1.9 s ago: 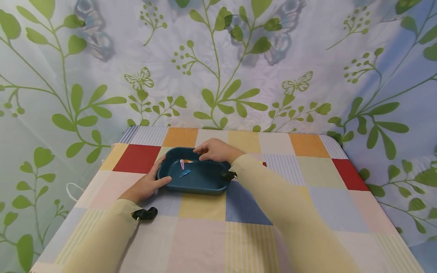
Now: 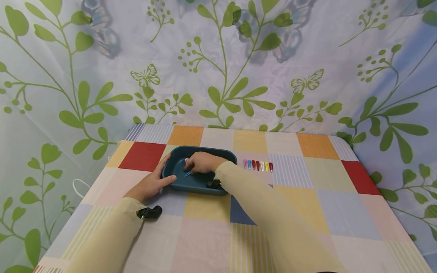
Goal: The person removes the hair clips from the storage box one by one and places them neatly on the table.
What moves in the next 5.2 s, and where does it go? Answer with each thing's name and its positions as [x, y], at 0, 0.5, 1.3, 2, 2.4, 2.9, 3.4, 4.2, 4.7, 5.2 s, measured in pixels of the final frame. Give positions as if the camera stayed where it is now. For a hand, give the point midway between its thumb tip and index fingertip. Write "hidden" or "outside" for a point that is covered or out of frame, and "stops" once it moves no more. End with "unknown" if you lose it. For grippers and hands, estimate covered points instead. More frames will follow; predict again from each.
blue hair clip: [188, 174] [188, 173] [187, 173] [192, 162] [200, 163] [209, 158] [222, 152] [246, 144] [263, 146] [274, 152]
right hand: [190, 172] [190, 174] [189, 174] [192, 165] [200, 161] [211, 154] [223, 150] [248, 145] [265, 146] [277, 152]

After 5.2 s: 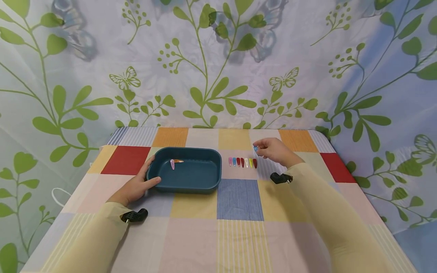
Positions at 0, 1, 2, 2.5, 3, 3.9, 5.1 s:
blue hair clip: [256, 149] [259, 161] stops
right hand: [259, 148] [263, 160] stops

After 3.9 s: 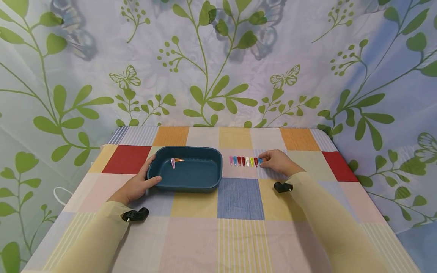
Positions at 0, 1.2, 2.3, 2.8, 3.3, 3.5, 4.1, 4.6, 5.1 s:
right hand: [263, 162] [263, 162] [263, 158] [240, 145] [214, 145] [208, 145] [193, 148] [181, 154] [175, 160]

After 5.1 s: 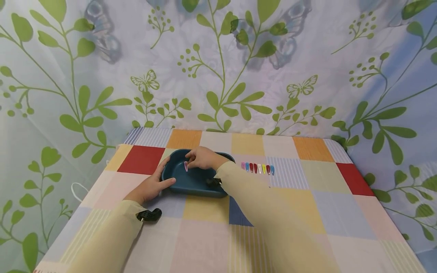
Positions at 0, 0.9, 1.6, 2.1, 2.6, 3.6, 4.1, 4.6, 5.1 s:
right hand: [189, 162] [187, 173] [187, 172] [185, 174] [184, 174] [185, 168] [186, 168] [186, 169] [186, 165]

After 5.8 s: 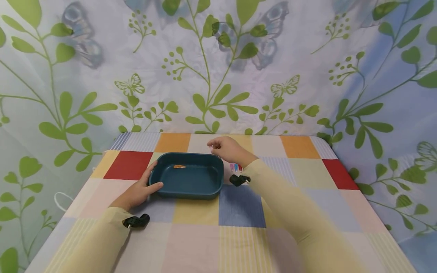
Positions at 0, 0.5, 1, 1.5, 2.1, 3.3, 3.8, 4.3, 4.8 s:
pink hair clip: [211, 148] [251, 150] [263, 161] [266, 167] stops
right hand: [212, 148] [252, 150] [267, 162] [268, 166] stops

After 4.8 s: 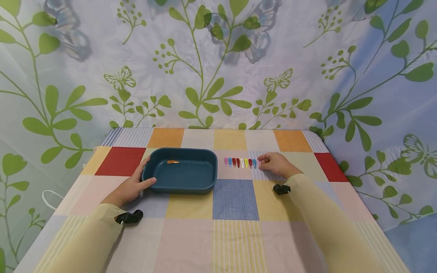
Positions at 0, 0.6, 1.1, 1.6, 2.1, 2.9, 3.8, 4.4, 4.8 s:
right hand: [262, 164] [262, 164] [262, 163] [252, 146] [221, 145] [193, 151] [174, 158] [172, 164] [172, 164]

